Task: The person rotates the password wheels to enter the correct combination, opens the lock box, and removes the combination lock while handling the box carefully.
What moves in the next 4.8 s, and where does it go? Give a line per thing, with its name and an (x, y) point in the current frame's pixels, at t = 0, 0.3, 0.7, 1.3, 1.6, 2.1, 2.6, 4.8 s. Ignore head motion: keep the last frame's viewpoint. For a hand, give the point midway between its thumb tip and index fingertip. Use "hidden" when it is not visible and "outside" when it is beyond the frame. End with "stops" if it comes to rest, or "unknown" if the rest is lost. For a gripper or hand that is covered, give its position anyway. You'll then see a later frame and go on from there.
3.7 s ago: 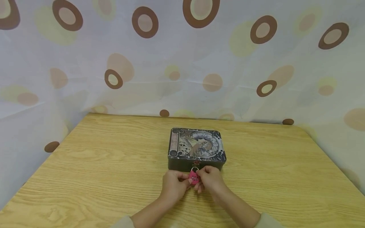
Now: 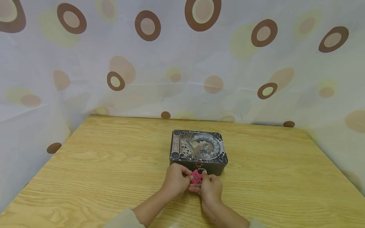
pink combination padlock: (196, 177) (197, 179) (201, 181) (205, 184) (209, 184) (217, 187) (229, 187) (241, 170)
left hand: (196, 174) (197, 176) (201, 179) (205, 182) (209, 184) (218, 186) (228, 186) (245, 175)
right hand: (205, 171) (206, 173) (209, 175) (213, 176) (215, 178) (223, 181) (234, 181) (247, 165)

